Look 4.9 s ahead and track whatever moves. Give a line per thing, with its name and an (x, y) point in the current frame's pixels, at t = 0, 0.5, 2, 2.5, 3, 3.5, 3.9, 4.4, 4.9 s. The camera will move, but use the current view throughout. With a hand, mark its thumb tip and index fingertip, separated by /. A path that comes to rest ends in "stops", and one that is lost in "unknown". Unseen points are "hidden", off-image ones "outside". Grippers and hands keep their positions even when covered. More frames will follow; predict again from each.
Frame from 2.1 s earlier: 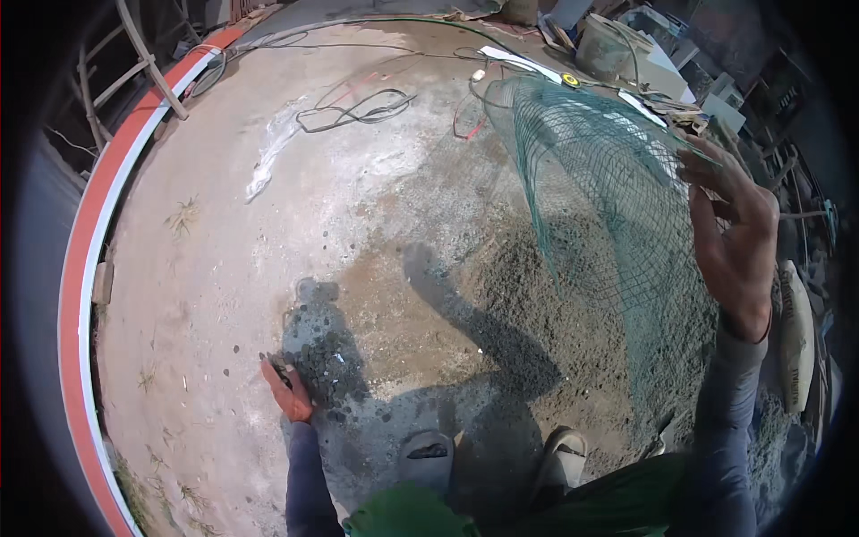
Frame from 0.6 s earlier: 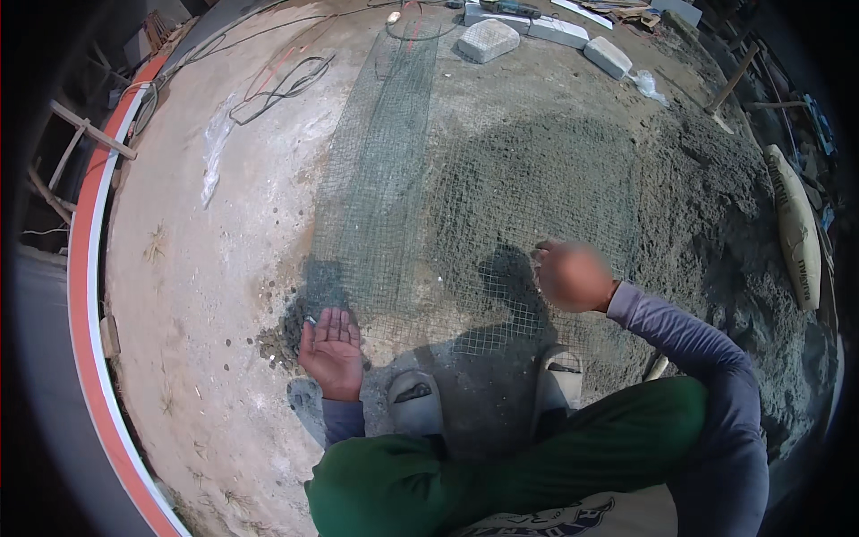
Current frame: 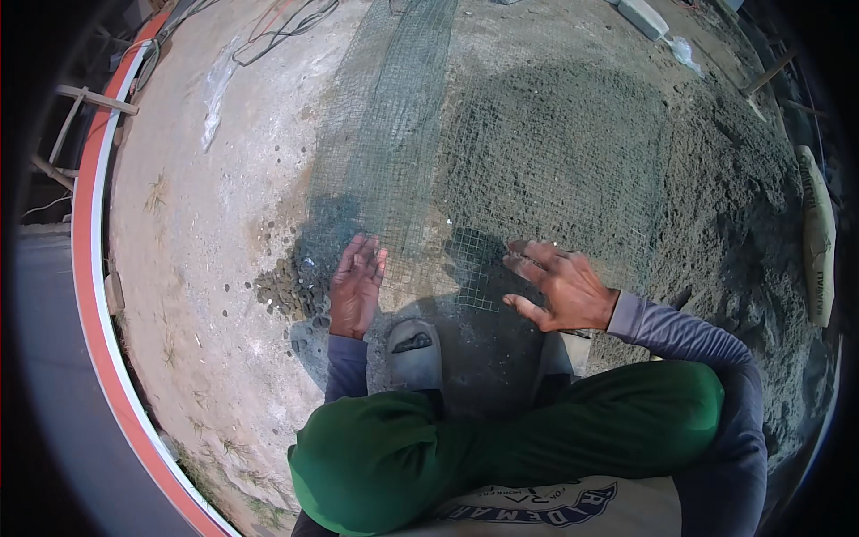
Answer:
green wire mesh sheet: (483, 175) (484, 164) (479, 166) (501, 163) stops
white-handled metal trowel: (675, 327) (675, 327) (675, 327) (683, 314) (640, 439) (653, 405) (590, 453) (653, 404) (653, 386)
left hand: (357, 260)/(361, 236) (333, 243)/(344, 224) (581, 160)/(580, 126) (597, 265)/(626, 233) (592, 258)/(625, 231) (589, 249)/(621, 223) (586, 246)/(611, 217) (592, 257)/(621, 224) (603, 277)/(628, 241)
right hand: (515, 300)/(515, 260) (506, 320)/(495, 291) (641, 242)/(646, 240) (668, 329)/(675, 335) (623, 433)/(619, 440) (640, 402)/(633, 407) (584, 431)/(574, 439) (634, 389)/(630, 395) (648, 381)/(642, 382)

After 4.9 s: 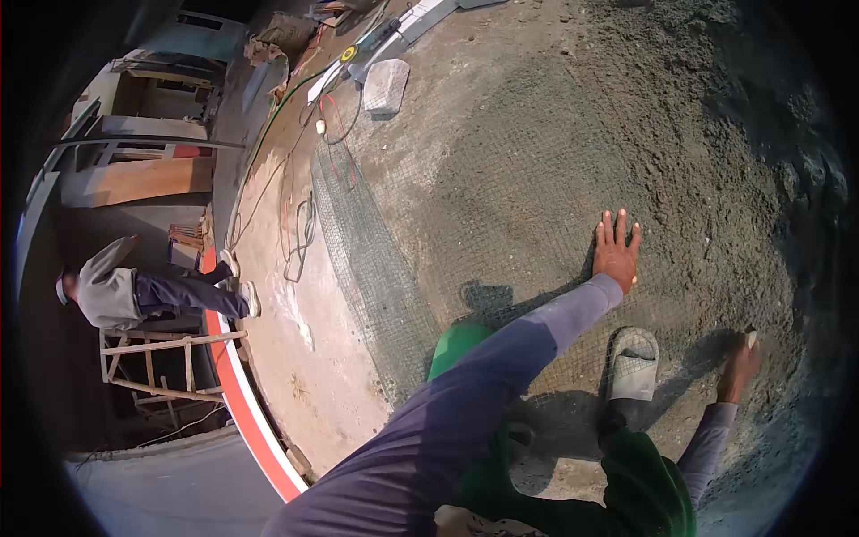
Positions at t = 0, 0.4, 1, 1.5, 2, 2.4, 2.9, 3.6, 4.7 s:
white-handled metal trowel: (752, 337) (699, 392) (747, 299) (621, 242) (741, 295) (721, 255) (705, 264) (606, 187) (755, 326)
left hand: (634, 275)/(634, 222) (621, 273)/(624, 221) (642, 308)/(631, 267) (654, 318)/(640, 273) unknown
right hand: (745, 333)/(741, 338) (710, 403)/(706, 409) (747, 298)/(743, 313) (629, 261)/(644, 258) (738, 296)/(734, 311) (717, 267)/(724, 278) (712, 270)/(717, 276) (622, 197)/(638, 196) (754, 318)/(755, 338)

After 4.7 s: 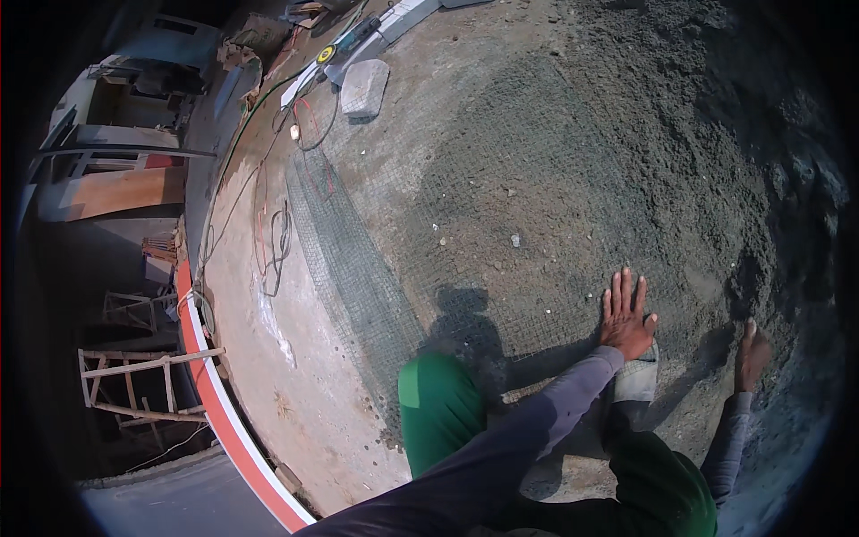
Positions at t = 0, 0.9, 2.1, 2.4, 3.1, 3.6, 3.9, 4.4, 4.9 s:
white-handled metal trowel: (750, 324) (732, 359) (651, 235) (573, 220) (532, 175) (491, 289) (602, 231) hidden (795, 303)
right hand: (751, 316)/(751, 335) (725, 364)/(718, 372) (653, 243)/(666, 252) (606, 255)/(615, 241) (541, 186)/(550, 185) (521, 306)/(525, 291) (624, 265)/(635, 254) (820, 338)/(827, 340) (778, 326)/(783, 328)

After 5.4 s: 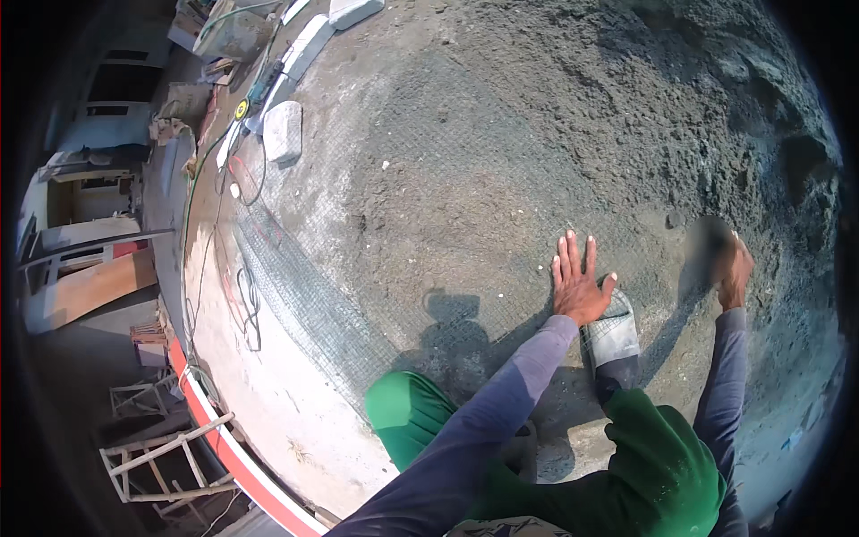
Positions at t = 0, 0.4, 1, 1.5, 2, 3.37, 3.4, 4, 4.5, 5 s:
white-handled metal trowel: (727, 236) (714, 228) (600, 197) (741, 271) (662, 180) (693, 183) (685, 180) (588, 184) (678, 172) (587, 191)
right hand: (732, 229)/(725, 242) (718, 225)/(715, 240) (593, 215)/(599, 219) (732, 268)/(719, 278) (661, 173)/(653, 186) (688, 171)/(683, 190) (682, 173)/(679, 192) (606, 188)/(608, 203) (674, 169)/(675, 195) (608, 202)/(606, 220)

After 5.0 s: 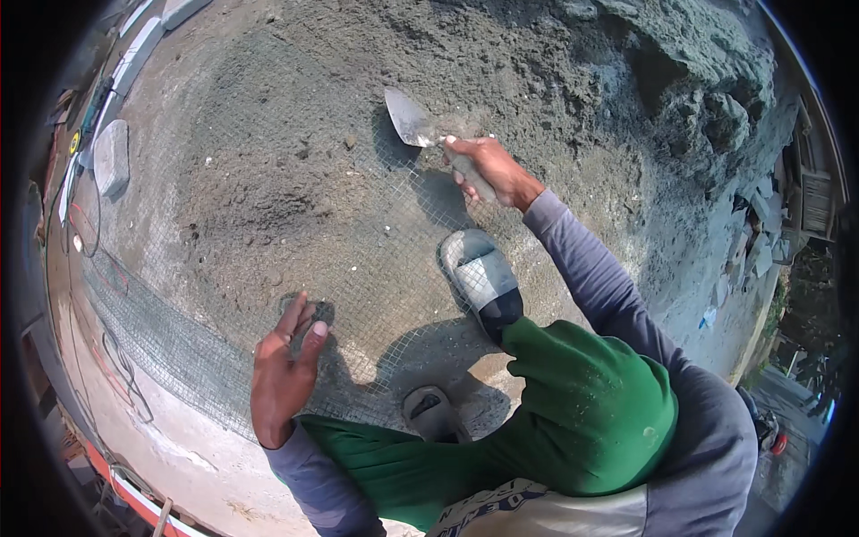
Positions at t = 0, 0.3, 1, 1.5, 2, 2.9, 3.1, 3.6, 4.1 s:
green wire mesh sheet: (282, 242) (282, 242) (282, 242) (282, 242) (282, 242) (282, 242) (282, 242) (282, 242) (257, 267)
white-handled metal trowel: (428, 137) (574, 150) (396, 139) (477, 81) (329, 157) (251, 230) (233, 198) (202, 240) (219, 195)
left hand: (324, 327)/(304, 297) (331, 328)/(311, 295) (334, 331)/(311, 299) (328, 329)/(304, 303) (349, 341)/(323, 307) (327, 426)/(292, 390) (296, 450)/(261, 420) (215, 467)/(194, 439) (221, 431)/(224, 426)
right hand: (453, 144)/(451, 163) (571, 143)/(566, 160) (424, 161)/(432, 174) (476, 76)/(480, 99) (350, 162)/(372, 159) (288, 234)/(280, 206) (287, 209)/(284, 182) (225, 224)/(218, 204) (253, 191)/(262, 158)

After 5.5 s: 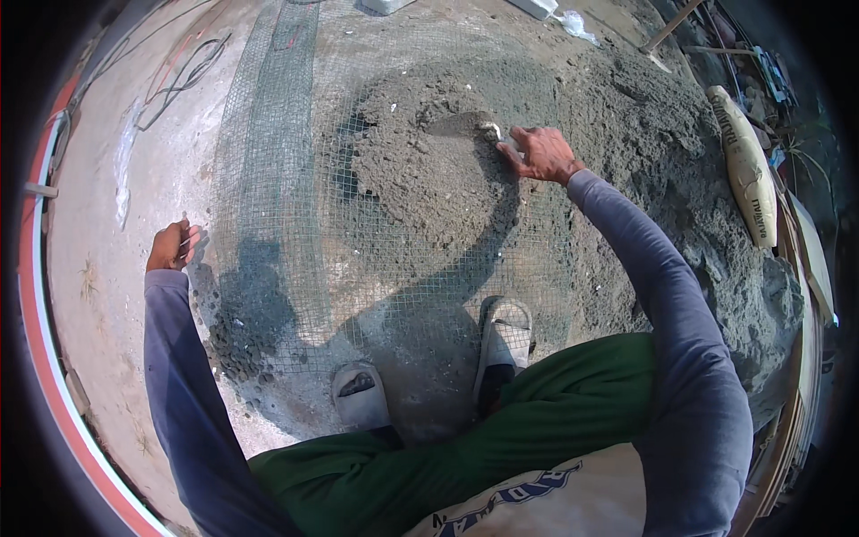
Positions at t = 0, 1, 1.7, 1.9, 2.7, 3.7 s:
white-handled metal trowel: (482, 129) (450, 80) (514, 218) (520, 176) (489, 166) hidden
left hand: (181, 224)/(189, 221) (176, 245)/(183, 242) (186, 226)/(194, 222) (188, 225)/(195, 223) (187, 191)/(188, 198) (221, 163)/(218, 177)
right hand: (501, 151)/(518, 143) (463, 92)/(486, 96) (538, 228)/(547, 217) (541, 197)/(548, 187) (507, 194)/(527, 196) (550, 195)/(555, 206)

